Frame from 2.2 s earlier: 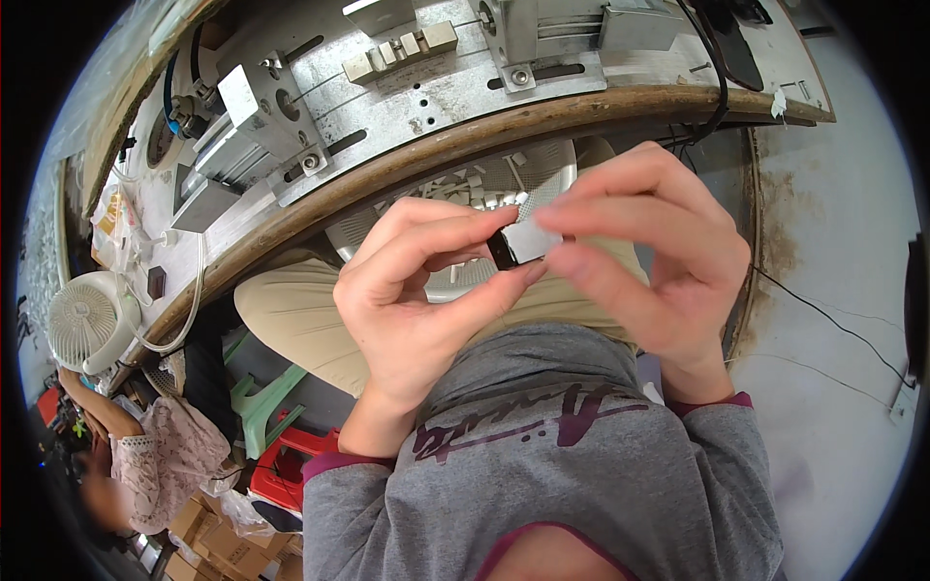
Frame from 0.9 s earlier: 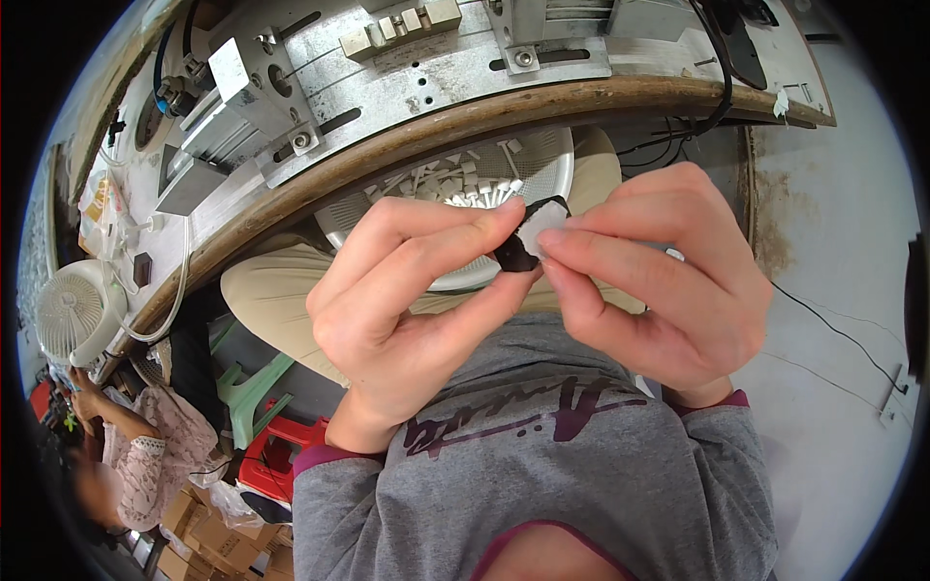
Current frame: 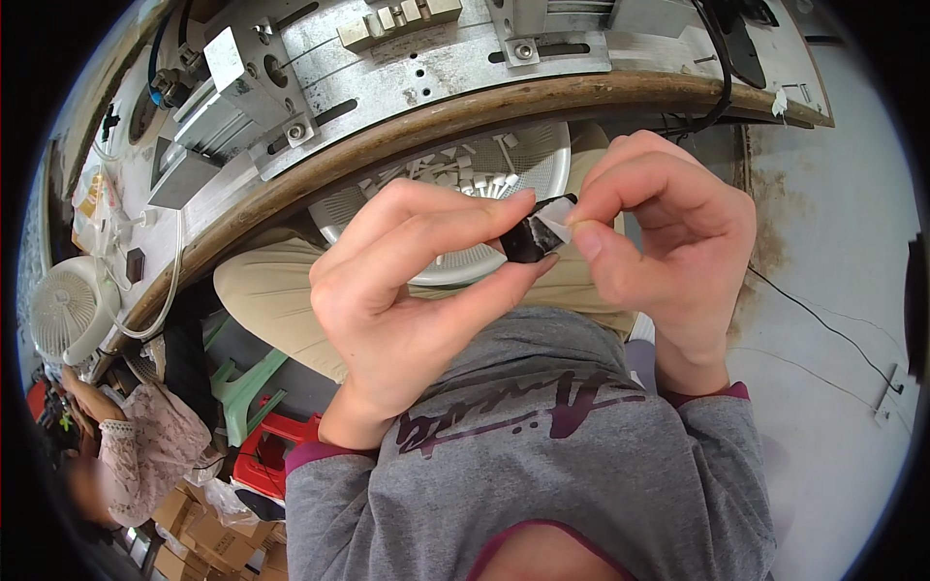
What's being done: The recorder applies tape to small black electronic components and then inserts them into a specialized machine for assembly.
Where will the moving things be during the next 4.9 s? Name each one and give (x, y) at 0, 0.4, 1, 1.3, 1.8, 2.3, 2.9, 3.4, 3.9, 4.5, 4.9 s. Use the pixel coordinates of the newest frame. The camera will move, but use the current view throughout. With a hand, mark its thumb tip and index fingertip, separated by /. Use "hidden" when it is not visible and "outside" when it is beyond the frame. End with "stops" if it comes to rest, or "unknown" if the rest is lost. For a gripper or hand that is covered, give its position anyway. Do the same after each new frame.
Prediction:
small black rectangular component: (535, 232) (535, 217) (512, 214) (508, 206) (524, 178) (537, 214) (501, 198) (469, 147) (445, 129) (408, 76) (399, 65)
white tape backing paper: (555, 218) (604, 184) (780, 104) stops
left hand: (508, 273)/(505, 199) (518, 264)/(495, 181) (501, 249)/(461, 149) (500, 241)/(474, 159) (515, 200)/(477, 126) (527, 260)/(461, 141) (487, 218)/(434, 166) (413, 183)/(372, 105) (400, 162)/(402, 100) (368, 109)/(378, 69) (364, 94)/(368, 59)
right hand: (582, 241)/(585, 212) (642, 184)/(637, 168) (799, 107)/(802, 103) (781, 107)/(779, 100) (622, 199)/(646, 181) (565, 228)/(595, 166) (564, 215)/(546, 181) (498, 178)/(486, 119) (475, 162)/(462, 105) (440, 92)/(426, 53) (424, 78)/(414, 43)

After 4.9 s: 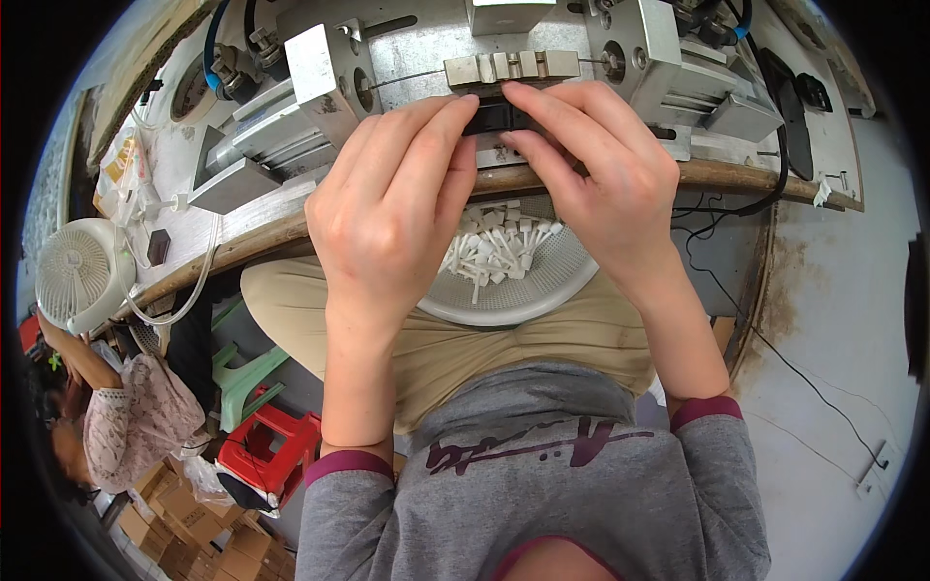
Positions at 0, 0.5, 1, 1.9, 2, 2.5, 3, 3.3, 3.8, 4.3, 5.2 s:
white plastic applicator cap: hidden hidden hidden hidden hidden hidden hidden hidden hidden outside (477, 68)
left hand: (453, 136)/(471, 102) (447, 132)/(465, 99) (450, 133)/(466, 106) (443, 146)/(463, 108) (440, 161)/(462, 121) (451, 174)/(466, 122) (358, 156)/(350, 86) (289, 131)/(270, 74) unknown
right hand: (519, 135)/(520, 96) (520, 133)/(527, 99) (521, 134)/(529, 103) (532, 151)/(510, 107) (531, 150)/(508, 106) (544, 156)/(517, 109) (608, 162)/(596, 116) (582, 160)/(558, 105) unknown

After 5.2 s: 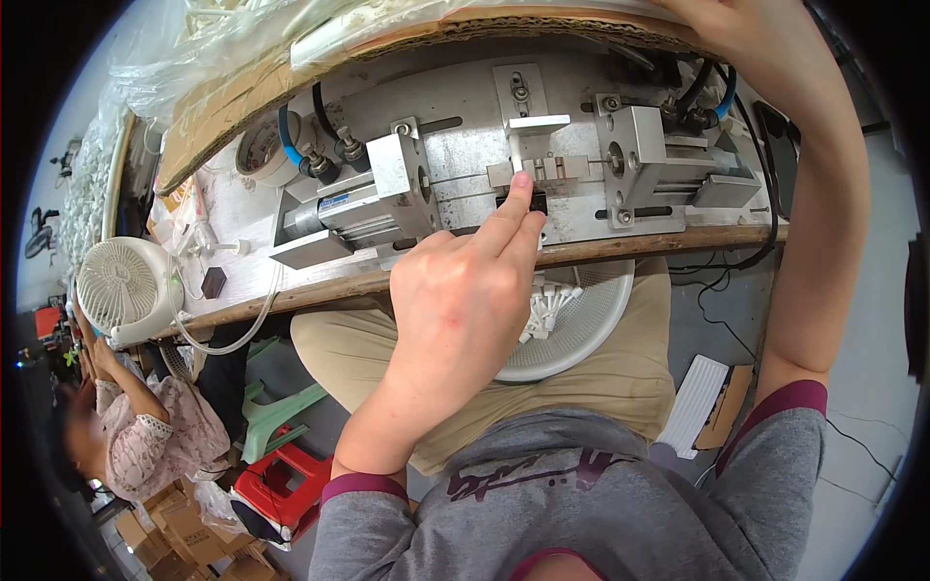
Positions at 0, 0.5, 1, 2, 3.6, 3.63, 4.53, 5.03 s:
white plastic applicator cap: hidden (625, 145) (526, 188) hidden hidden hidden hidden hidden
white plastic applicator cap: hidden hidden hidden outside (540, 194) (539, 194) (536, 206) hidden
white plastic applicator cap: hidden hidden hidden hidden outside outside (446, 76) (521, 173)
left hand: (522, 252)/(531, 224) (527, 272)/(536, 220) outside (503, 265)/(516, 210) outside outside (445, 167)/(454, 88) (527, 257)/(534, 223)
right hand: outside (636, 223)/(642, 160) (559, 265)/(549, 242) outside (563, 263)/(552, 235) (562, 263)/(550, 235) (592, 125)/(600, 82) outside

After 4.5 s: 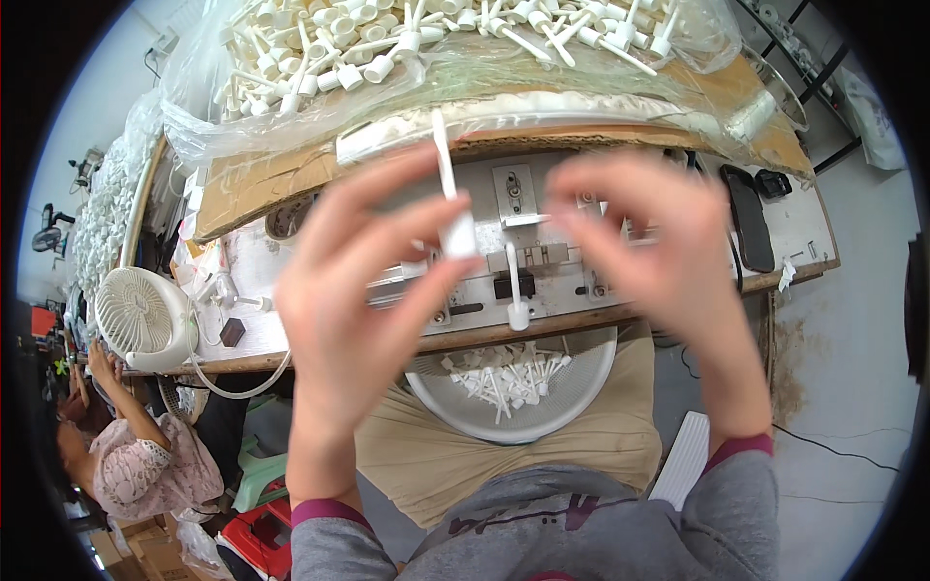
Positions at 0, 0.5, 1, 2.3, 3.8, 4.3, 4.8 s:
white plastic applicator cap: (450, 189) (508, 258) (512, 287) hidden hidden hidden hidden
white plastic applicator cap: hidden hidden hidden (405, 50) (507, 251) (510, 289) hidden
white plastic applicator cap: hidden hidden hidden hidden hidden (633, 117) (514, 282)
left hand: (448, 258)/(456, 200) (513, 329)/(518, 300) (502, 301)/(495, 254) (437, 52)/(413, 37) (514, 330)/(516, 307) (504, 266)/(501, 211) (491, 54)/(476, 34)
right hand: (558, 223)/(565, 186) (529, 44)/(532, 33) (589, 254)/(599, 184) outside outside/(570, 7) (688, 136)/(649, 102) (536, 338)/(533, 319)

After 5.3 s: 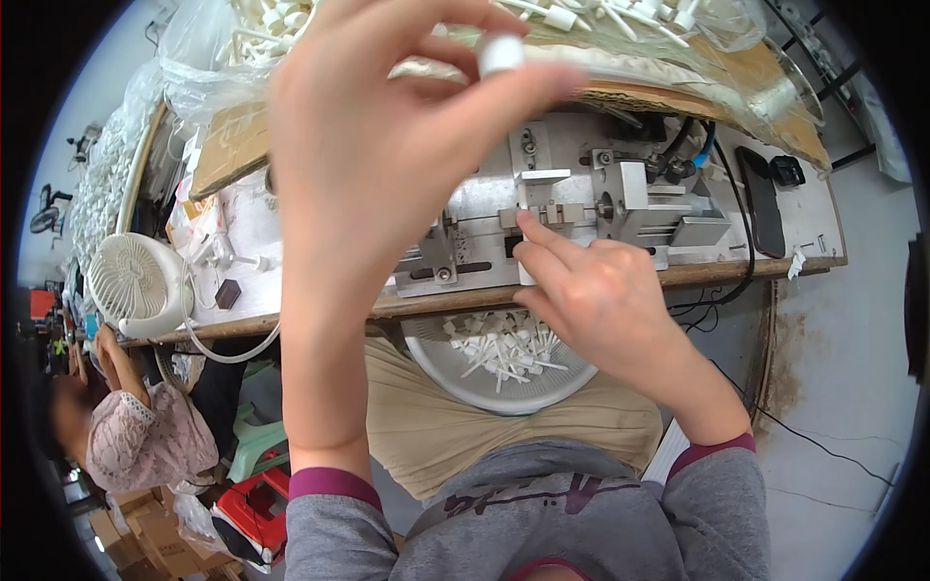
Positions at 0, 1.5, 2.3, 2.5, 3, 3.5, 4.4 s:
white plastic applicator cap: hidden hidden (516, 228) (531, 243) (530, 225) (532, 249) (534, 252)
white plastic applicator cap: hidden hidden hidden hidden (588, 115) (623, 240) (564, 245)
left hand: (539, 76)/(528, 23) (434, 49)/(411, 12) (521, 290)/(520, 247) (534, 304)/(539, 273) (531, 291)/(535, 256) (532, 308)/(545, 268) (500, 61)/(499, 38)
right hand: (543, 287)/(546, 267) (553, 300)/(560, 286) outside (488, 1)/outside (585, 88)/(549, 54) (600, 258)/(600, 198) (578, 305)/(577, 284)

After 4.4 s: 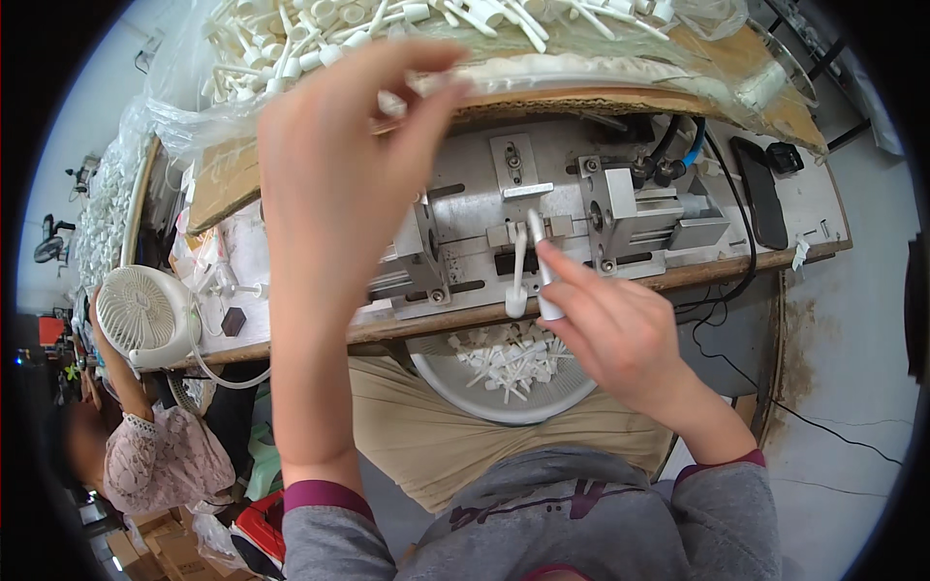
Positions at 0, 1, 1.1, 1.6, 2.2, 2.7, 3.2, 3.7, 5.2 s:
white plastic applicator cap: (543, 264) (516, 263) (516, 263) (516, 263) (528, 272) (496, 323) (522, 346) (556, 340) (560, 329)
white plastic applicator cap: hidden (428, 191) (448, 201) (524, 278) (510, 276) (439, 324) (459, 351) (474, 314) (505, 278)
left hand: (457, 83)/(453, 59) (438, 246)/(421, 144) (446, 267)/(436, 170) (524, 330)/(525, 303) (518, 326)/(514, 299) (475, 396)/(436, 360) (502, 413)/(466, 396) (493, 380)/(468, 327) (558, 370)/(540, 305)
right hand: (567, 320)/(564, 299) outside (481, 3)/outside (505, 23)/(517, 18) (510, 23)/(513, 9) (534, 316)/(522, 286) (526, 361)/(501, 341) (540, 358)/(536, 345) (572, 334)/(579, 319)

